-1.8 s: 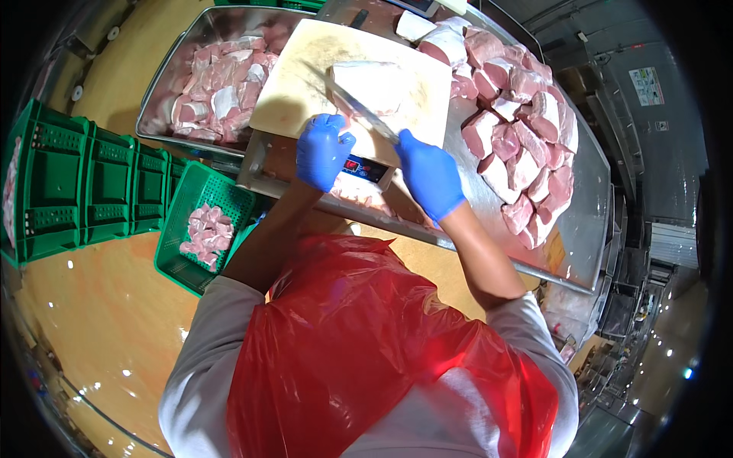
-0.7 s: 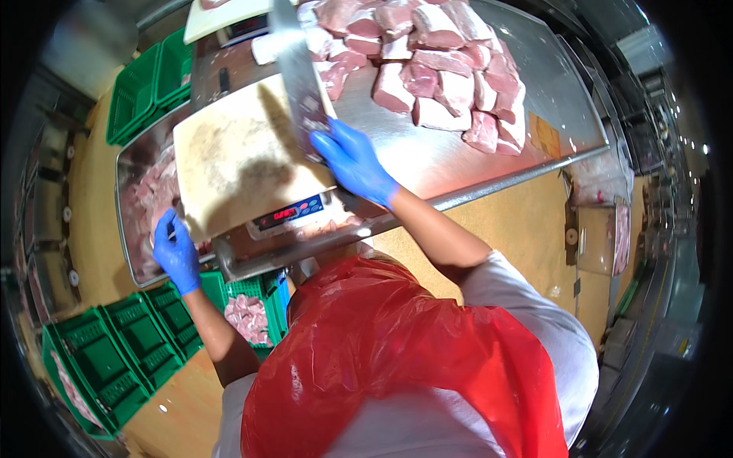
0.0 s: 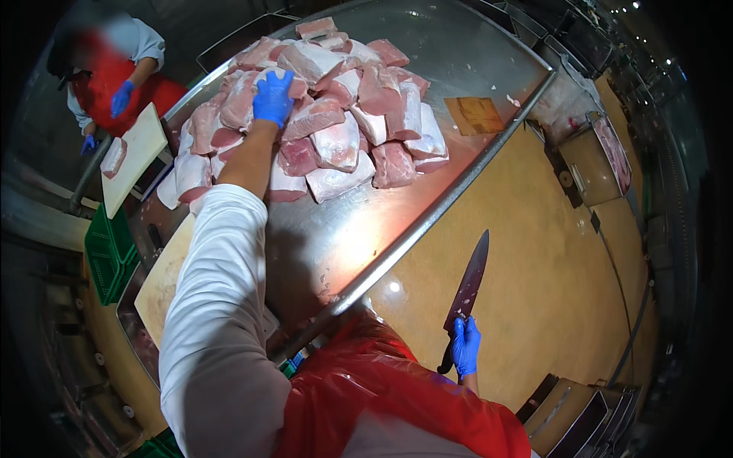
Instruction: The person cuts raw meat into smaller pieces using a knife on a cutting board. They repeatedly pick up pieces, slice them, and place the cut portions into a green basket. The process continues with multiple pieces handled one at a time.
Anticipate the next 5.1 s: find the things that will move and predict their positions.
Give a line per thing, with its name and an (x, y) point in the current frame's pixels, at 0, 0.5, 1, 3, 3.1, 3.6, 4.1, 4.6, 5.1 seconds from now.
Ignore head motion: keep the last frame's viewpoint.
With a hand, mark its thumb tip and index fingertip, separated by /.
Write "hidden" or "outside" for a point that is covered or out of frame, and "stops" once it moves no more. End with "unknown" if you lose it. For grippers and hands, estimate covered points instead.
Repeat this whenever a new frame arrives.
large black-handled knife: (465, 298) (418, 233) (232, 255) (231, 282) (215, 285) (208, 315) (207, 330) (196, 340) (271, 312)
fat-capped pork chunk: (278, 82) (176, 233) (180, 330) (183, 321) (187, 319) (186, 334) (183, 328) (178, 341) (184, 341)
small pork trimming: hidden hidden hidden hidden hidden hidden hidden (204, 357) (233, 420)
left hand: (293, 95)/(293, 71) (149, 226)/(145, 211) (212, 359)/(190, 344) (193, 359)/(171, 353) (196, 320)/(163, 308) (195, 341)/(188, 343) (203, 347)/(204, 350) (218, 367)/(221, 373) (234, 424)/(233, 422)
right hand: (458, 318)/(455, 320) (422, 255)/(419, 254) (257, 280)/(263, 277) (258, 311)/(263, 304) (244, 312)/(250, 308) (238, 328)/(242, 319) (232, 327)/(227, 319) (227, 335)/(221, 330) (306, 322)/(298, 317)

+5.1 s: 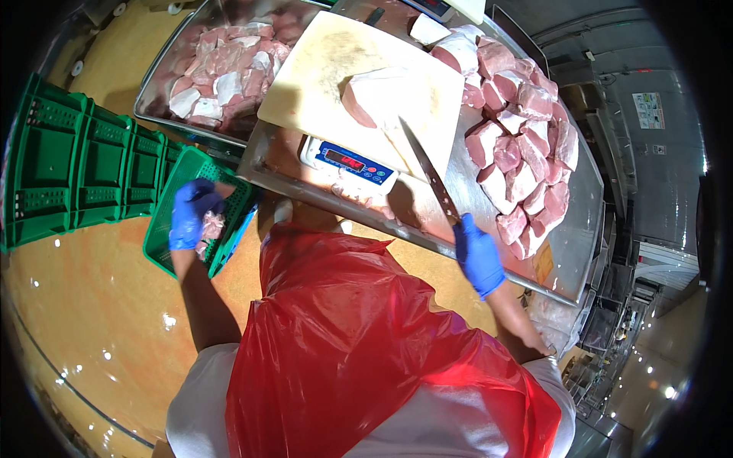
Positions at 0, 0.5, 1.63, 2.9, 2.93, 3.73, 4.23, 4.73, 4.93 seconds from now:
large black-handled knife: (441, 192) (367, 72) (379, 137) (478, 186) (476, 183) (504, 238) (471, 284) (462, 301) (469, 286)
fat-capped pork chunk: (376, 98) (376, 98) (376, 98) (376, 98) (376, 98) (329, 36) hidden hidden hidden
thick pork loin chunk: hidden hidden hidden hidden hidden hidden hidden (560, 125) (540, 92)
left hand: (218, 194)/(219, 191) (231, 158)/(232, 147) (343, 99)/(337, 107) (186, 203)/(174, 191) (182, 203)/(167, 185) (320, 52)/(322, 13) (525, 160)/(545, 149) (552, 132)/(563, 132) (542, 91)/(548, 78)
right hand: (455, 229)/(458, 221) (366, 110)/(377, 106) (397, 183)/(401, 173) (477, 213)/(479, 209) (472, 212)/(474, 208) (491, 259)/(490, 260) (457, 297)/(453, 301) (446, 308)/(442, 310) (454, 298)/(450, 301)

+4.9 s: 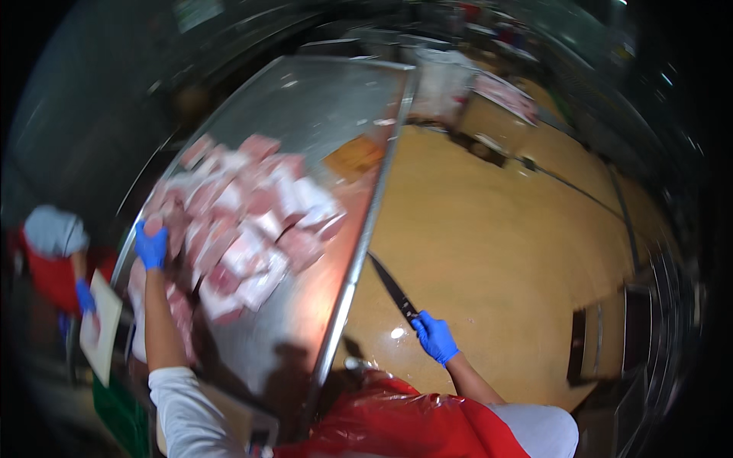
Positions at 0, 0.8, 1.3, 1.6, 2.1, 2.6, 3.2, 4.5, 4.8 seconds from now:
large black-handled knife: (401, 300) (265, 348) (242, 381) (273, 372) (224, 424) outside (182, 407) outside (235, 411)
thick pork loin chunk: (164, 226) (210, 457) outside outside outside outside outside outside outside
left hand: (161, 226)/(146, 219) outside outside/(221, 457) outside outside outside outside outside outside
right hand: (414, 323)/(419, 323) (294, 360)/(301, 355) (271, 390)/(276, 384) (298, 381)/(304, 375) (256, 427)/(257, 420) outside (205, 402)/(199, 395) outside (240, 394)/(232, 389)

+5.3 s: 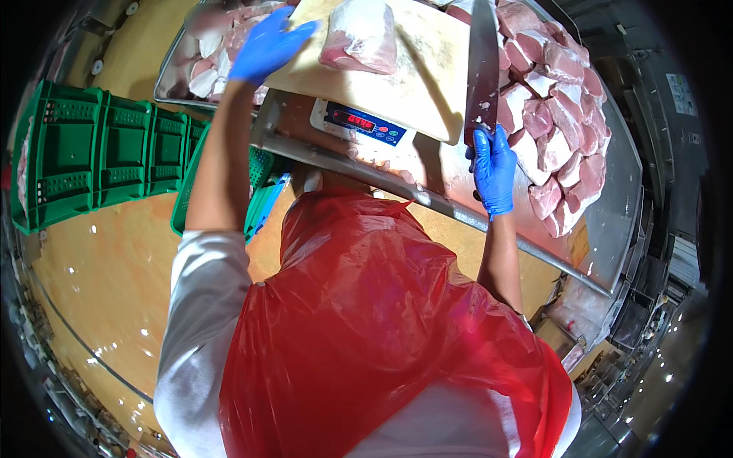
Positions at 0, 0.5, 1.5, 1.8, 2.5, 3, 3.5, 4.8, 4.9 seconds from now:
large black-handled knife: (482, 97) (472, 120) (471, 119) (416, 52) (391, 66) (431, 81) (465, 73) (453, 25) (463, 19)
thick pork loin chunk: (361, 37) (396, 46) (392, 48) (390, 47) (390, 47) (390, 47) (389, 47) (388, 42) (392, 46)
thin pork scrap: hidden hidden (428, 99) (360, 10) (236, 107) hidden hidden hidden hidden
left hand: (318, 27)/(297, 5) (372, 63)/(391, 34) (296, 102)/(287, 97) (395, 86)/(368, 52) (232, 114)/(231, 114) (215, 137)/(214, 127) (396, 96)/(395, 87) (356, 37)/(361, 26) (349, 59)/(357, 49)
right hand: (477, 133)/(476, 126) (471, 155)/(476, 152) (501, 142)/(510, 137) (437, 87)/(448, 85) (427, 95)/(437, 90) (467, 94)/(466, 87) (481, 108)/(486, 103) (447, 29)/(437, 30) (456, 28)/(446, 28)

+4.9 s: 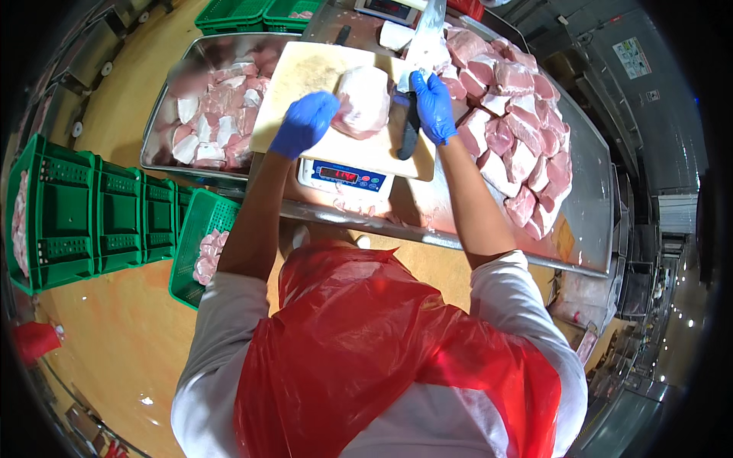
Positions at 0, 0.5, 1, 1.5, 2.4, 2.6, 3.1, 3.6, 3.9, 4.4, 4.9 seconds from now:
large black-handled knife: (419, 66) (389, 107) (404, 162) (344, 119) (347, 150) (389, 208) (350, 153) (437, 158) (476, 145) (505, 210) (501, 261)
thick pork loin chunk: (362, 102) (353, 105) (358, 105) (359, 103) (357, 105) (357, 105) (357, 105) (357, 105) (357, 105) (314, 92) hidden
left hand: (326, 120)/(332, 110) (353, 136)/(357, 120) (338, 147)/(338, 141) (325, 145)/(323, 144) (310, 133)/(307, 128) (297, 142)/(295, 138) (288, 154)/(288, 149) (204, 199)/(194, 194) (334, 81)/(306, 57) (313, 89)/(322, 57) (493, 165)/(507, 146)
right hand: (415, 76)/(406, 77) (394, 136)/(398, 136) (426, 180)/(434, 177) (367, 154)/(372, 148) (372, 193)/(371, 176) (416, 248)/(416, 233) (373, 195)/(377, 178) (436, 197)/(442, 194) (468, 173)/(470, 168) (495, 237)/(496, 237) (488, 280)/(489, 283)

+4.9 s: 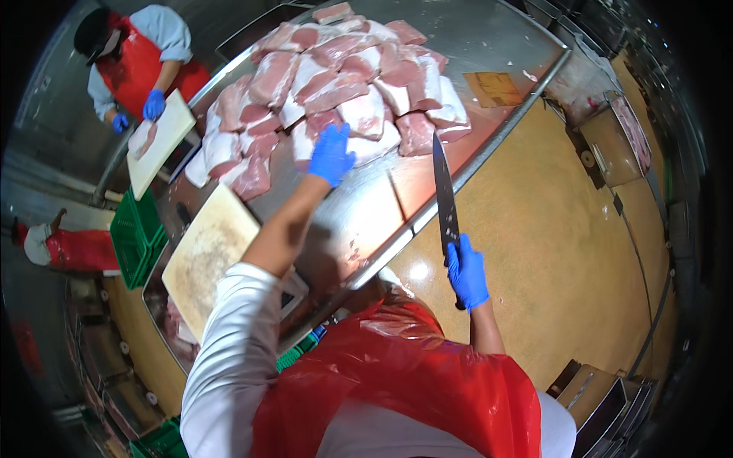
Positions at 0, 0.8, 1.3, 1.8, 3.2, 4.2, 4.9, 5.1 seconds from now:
large black-handled knife: (448, 218) (482, 225) (377, 209) (210, 287) (288, 302) (267, 287) (204, 304) (196, 319)
long pork loin chunk: (363, 112) (360, 122) (210, 266) (206, 292) (206, 303) (234, 274) (205, 317) (205, 313)
left hand: (354, 151)/(344, 123) (332, 124)/(344, 118) (217, 291)/(199, 264) (232, 315)/(215, 313) (206, 352)/(199, 344) (226, 238)/(225, 227) (225, 333)/(215, 332) (224, 330)/(220, 331)
right hand: (452, 248)/(458, 247) (479, 248)/(480, 250) (389, 229)/(392, 229) (242, 302)/(242, 294) (322, 313)/(315, 304) (269, 296)/(264, 294) (228, 310)/(227, 301) (230, 326)/(222, 320)

